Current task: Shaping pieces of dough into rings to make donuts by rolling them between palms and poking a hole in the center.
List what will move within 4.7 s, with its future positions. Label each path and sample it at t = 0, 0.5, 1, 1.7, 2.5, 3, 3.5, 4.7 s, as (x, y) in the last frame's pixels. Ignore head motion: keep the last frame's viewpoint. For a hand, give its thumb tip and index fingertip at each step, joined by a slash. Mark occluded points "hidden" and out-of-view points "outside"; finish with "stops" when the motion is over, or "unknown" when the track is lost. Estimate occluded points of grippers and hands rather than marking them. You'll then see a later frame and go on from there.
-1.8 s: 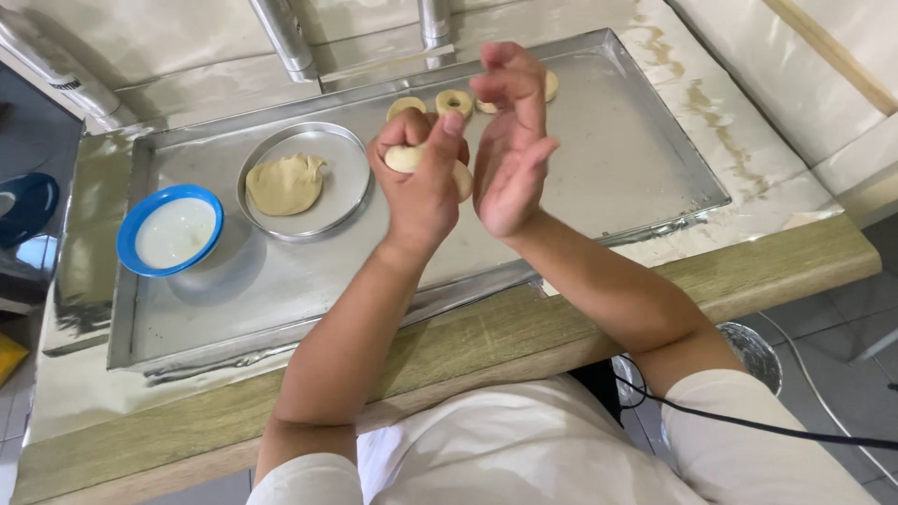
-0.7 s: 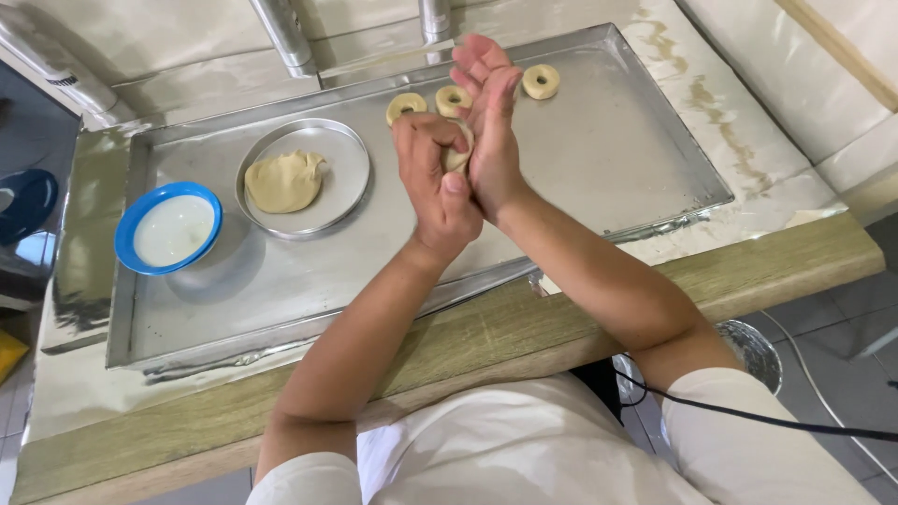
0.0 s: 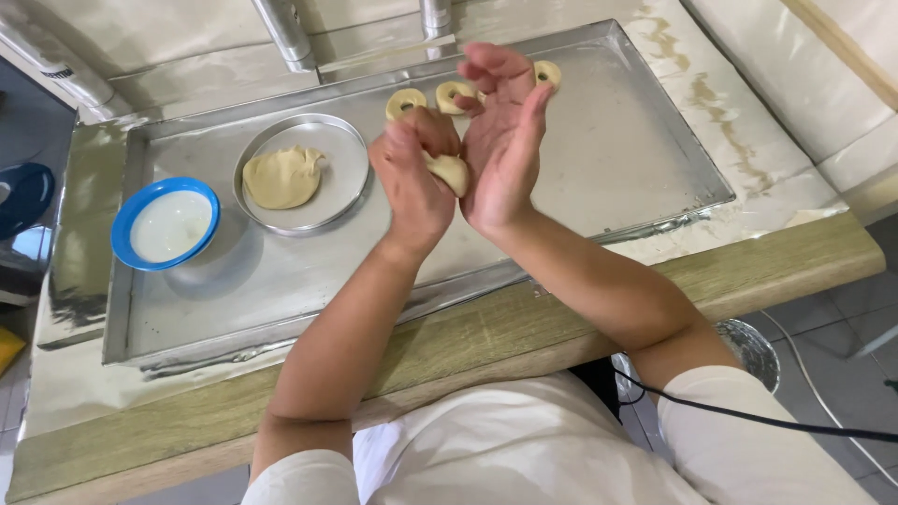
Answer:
piece of pale dough: (445, 170) (444, 153) (462, 149) (451, 133) (427, 147) (445, 136) (453, 131) (452, 140)
left hand: (392, 128)/(437, 163) (390, 130)/(449, 78) (430, 132)/(470, 133) (407, 102)/(463, 70) (412, 103)/(423, 150) (399, 98)/(467, 67) (437, 135)/(451, 116) (415, 110)/(435, 53)
right hand: (549, 90)/(480, 59) (493, 108)/(476, 73) (490, 108)/(495, 25) (467, 105)/(463, 133) (500, 127)/(451, 58) (432, 158)/(454, 152) (490, 108)/(446, 60) (480, 107)/(460, 134)

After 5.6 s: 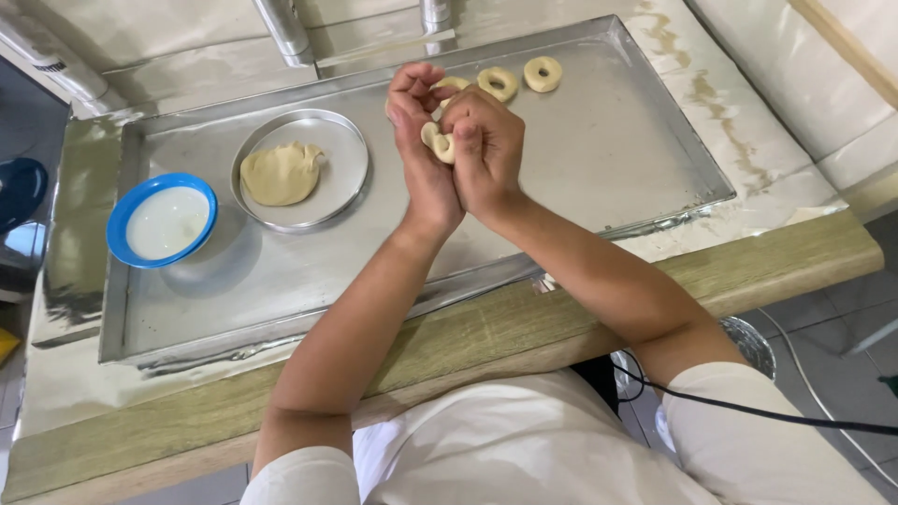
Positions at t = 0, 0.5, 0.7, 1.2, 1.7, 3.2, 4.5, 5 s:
piece of pale dough: (439, 142) (464, 137) (454, 148) (445, 131) (469, 128) hidden (443, 104) (442, 114)
left hand: (396, 106)/(431, 73) (426, 119)/(472, 101) (413, 113)/(456, 146) (383, 88)/(463, 61) (442, 87)/(485, 80) (477, 145)/(454, 109) (469, 97)/(442, 34) (465, 145)/(462, 64)
right hand: (456, 130)/(441, 137) (510, 95)/(479, 32) (514, 122)/(500, 37) (459, 156)/(445, 142) (503, 97)/(480, 67) (515, 73)/(402, 97) (468, 103)/(440, 100) (539, 44)/(414, 36)

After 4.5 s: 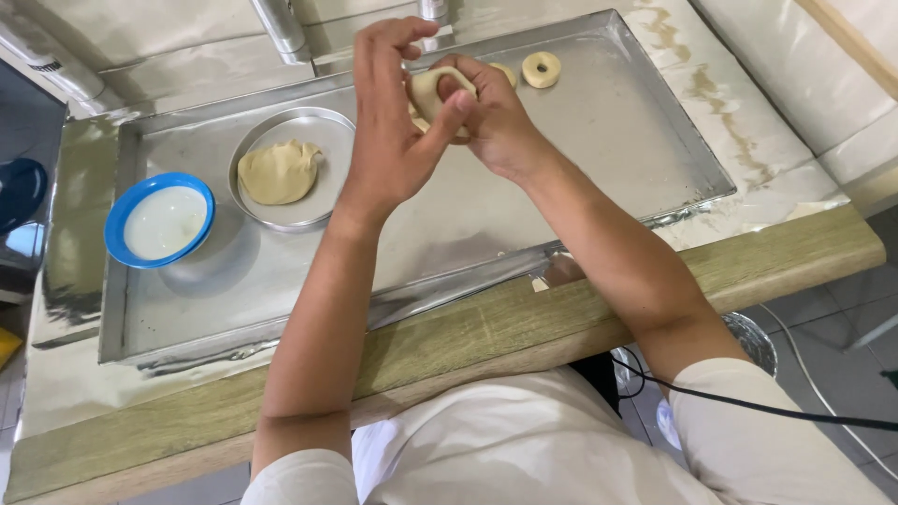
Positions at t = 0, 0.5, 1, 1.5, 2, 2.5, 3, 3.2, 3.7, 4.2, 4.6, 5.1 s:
piece of pale dough: (438, 98) (438, 109) (369, 83) (469, 98) (459, 82) (451, 95) (444, 109) (446, 104) (444, 78) (432, 96) (459, 102) (462, 100)
left hand: (463, 90)/(435, 28) (461, 140)/(456, 58) (362, 68)/(378, 104) (437, 102)/(501, 107) (457, 94)/(473, 110) (450, 116)/(443, 140) (441, 113)/(486, 110) (414, 105)/(480, 101) (451, 90)/(452, 44) (406, 102)/(456, 60) (457, 144)/(459, 23) (443, 122)/(482, 47)
right hand: (462, 97)/(435, 95) (533, 37)/(409, 32) (406, 176)/(404, 34) (441, 113)/(446, 88) (507, 116)/(426, 72) (444, 180)/(413, 38) (430, 149)/(409, 91) (445, 121)/(432, 112) (454, 73)/(433, 47) (459, 102)/(428, 110) (432, 121)/(433, 105) (447, 100)/(448, 109)

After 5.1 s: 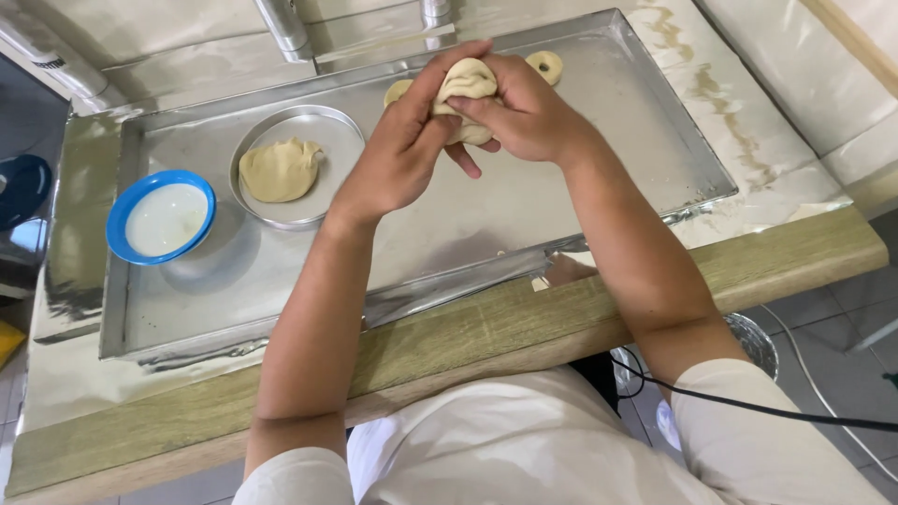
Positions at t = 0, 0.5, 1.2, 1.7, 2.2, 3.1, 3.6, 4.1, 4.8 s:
piece of pale dough: (466, 97) (464, 122) (455, 78) (426, 99) (458, 75) (467, 96) (448, 86) (479, 89) (415, 92)
left hand: (446, 119)/(486, 43) (441, 98)/(471, 124) (443, 89)/(465, 52) (413, 80)/(423, 103) (466, 125)/(481, 42) (459, 102)/(459, 42) (423, 69)/(448, 48) (448, 84)/(476, 59) (409, 90)/(419, 77)
right hand: (450, 97)/(451, 106) (506, 179)/(434, 10) (441, 143)/(423, 20) (442, 133)/(410, 32) (444, 99)/(418, 52) (444, 87)/(456, 104) (453, 106)/(421, 78) (495, 58)/(461, 15) (444, 112)/(427, 21)

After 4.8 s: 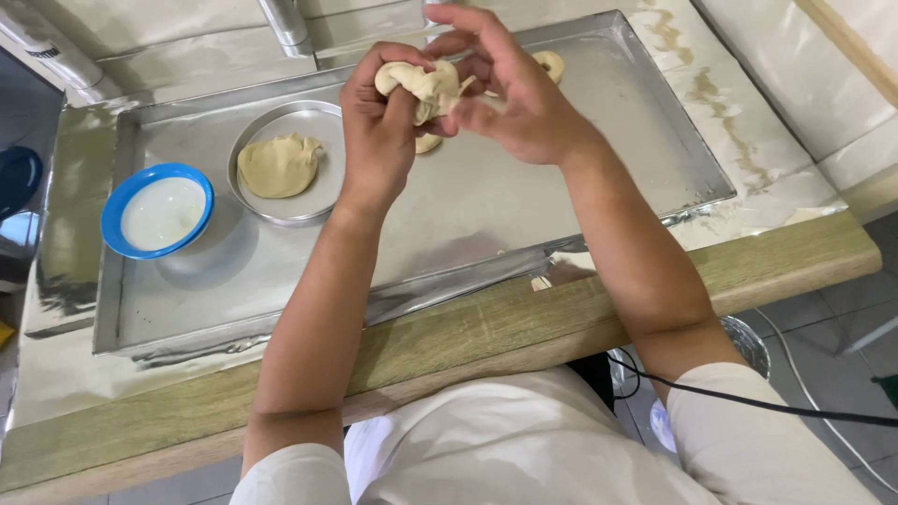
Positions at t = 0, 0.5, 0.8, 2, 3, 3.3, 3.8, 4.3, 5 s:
piece of pale dough: (421, 90) (470, 64) (472, 76) (454, 87) (453, 69) (446, 68) (426, 72) (463, 62) (457, 84)
left hand: (415, 88)/(426, 75) (446, 79)/(463, 23) (469, 98)/(447, 18) (459, 110)/(466, 39) (457, 98)/(444, 22) (447, 85)/(444, 48) (387, 81)/(431, 51) (455, 102)/(443, 11) (446, 129)/(459, 38)
right hand: (451, 110)/(435, 18) (481, 55)/(463, 40) (488, 78)/(459, 67) (462, 94)/(440, 96) (470, 85)/(439, 31) (463, 80)/(436, 45) (438, 86)/outside (446, 76)/(463, 56) (459, 82)/(441, 80)

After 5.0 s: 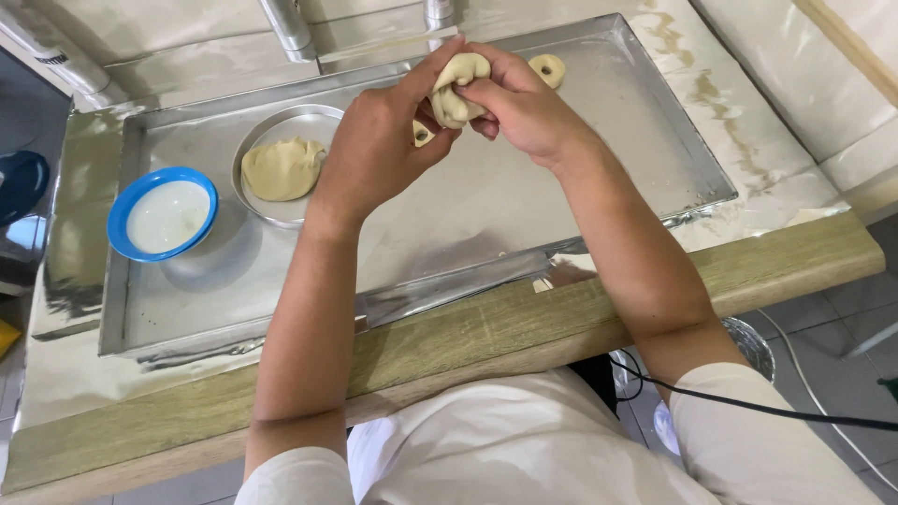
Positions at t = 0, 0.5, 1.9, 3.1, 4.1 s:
left hand: (447, 131)/(460, 41) (435, 105)/(446, 63) (456, 95)/(438, 7) (457, 92)/(462, 37) (424, 113)/(428, 16)
right hand: (460, 85)/(442, 82) (486, 64)/(423, 65) (464, 60)/(445, 57) (469, 80)/(450, 86) (436, 89)/(426, 49)

